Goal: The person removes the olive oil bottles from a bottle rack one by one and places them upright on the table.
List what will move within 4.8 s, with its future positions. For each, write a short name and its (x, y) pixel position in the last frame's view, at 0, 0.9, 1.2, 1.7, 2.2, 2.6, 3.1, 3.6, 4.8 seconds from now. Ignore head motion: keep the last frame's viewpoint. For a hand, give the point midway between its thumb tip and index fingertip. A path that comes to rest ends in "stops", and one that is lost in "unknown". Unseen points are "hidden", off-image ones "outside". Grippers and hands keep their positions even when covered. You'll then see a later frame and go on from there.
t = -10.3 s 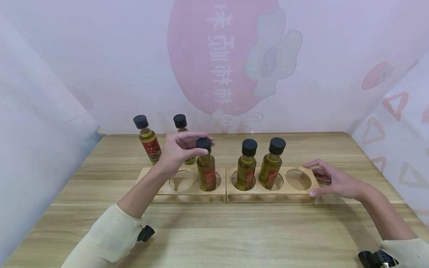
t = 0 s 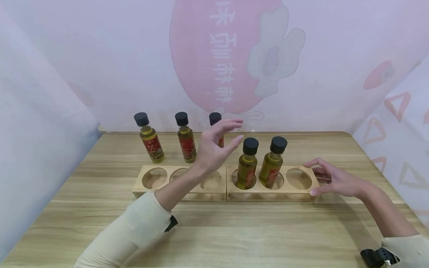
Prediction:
olive oil bottle with black cap: (247, 165) (248, 165) (248, 165) (247, 165) (248, 165) (247, 165) (246, 164) (247, 162) (243, 151)
left hand: (234, 132) (248, 145) (248, 145) (248, 145) (246, 145) (245, 145) (246, 143) (245, 141) (238, 126)

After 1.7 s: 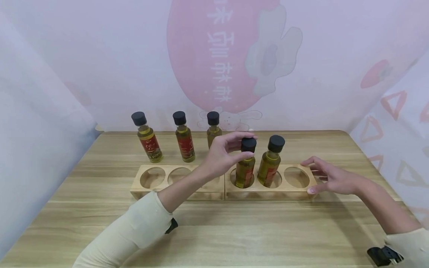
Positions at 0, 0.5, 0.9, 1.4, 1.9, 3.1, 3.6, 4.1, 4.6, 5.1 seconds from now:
olive oil bottle with black cap: (245, 164) (246, 164) (245, 164) (244, 163) (245, 161) (241, 150) (241, 146) (240, 140) (239, 136) (239, 137)
left hand: (246, 145) (244, 144) (244, 144) (244, 143) (243, 140) (236, 125) (236, 121) (235, 116) stops

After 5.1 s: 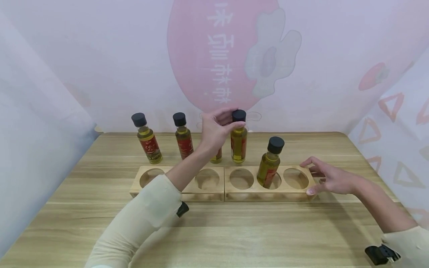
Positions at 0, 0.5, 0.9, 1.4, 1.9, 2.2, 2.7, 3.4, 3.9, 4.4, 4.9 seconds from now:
olive oil bottle with black cap: (239, 138) (241, 141) (243, 142) (246, 141) stops
left hand: (234, 115) (237, 120) (238, 121) (242, 121) (244, 119) (244, 119) (244, 119) (234, 118) (237, 124) (243, 132) (256, 142)

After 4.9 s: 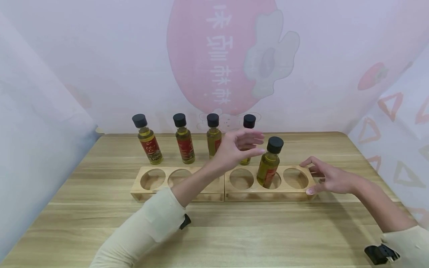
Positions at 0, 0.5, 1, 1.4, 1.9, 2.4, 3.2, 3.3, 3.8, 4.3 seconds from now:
left hand: (255, 142) (262, 146) (266, 148) (267, 149) (268, 149) (268, 149) (269, 143) (269, 143) (271, 142) (271, 138)

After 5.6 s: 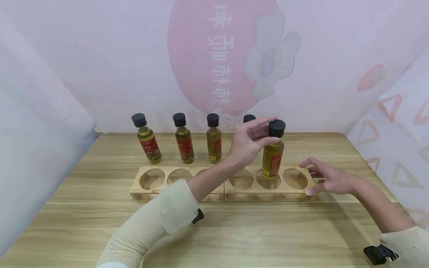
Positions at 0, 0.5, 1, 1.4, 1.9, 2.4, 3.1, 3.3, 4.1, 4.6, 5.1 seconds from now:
olive oil bottle with black cap: (273, 150) (273, 146) (272, 142) (272, 139) (273, 141) (273, 143) (274, 144) stops
left hand: (269, 128) (267, 125) (265, 121) (266, 120) (268, 123) (270, 126) (271, 127) stops

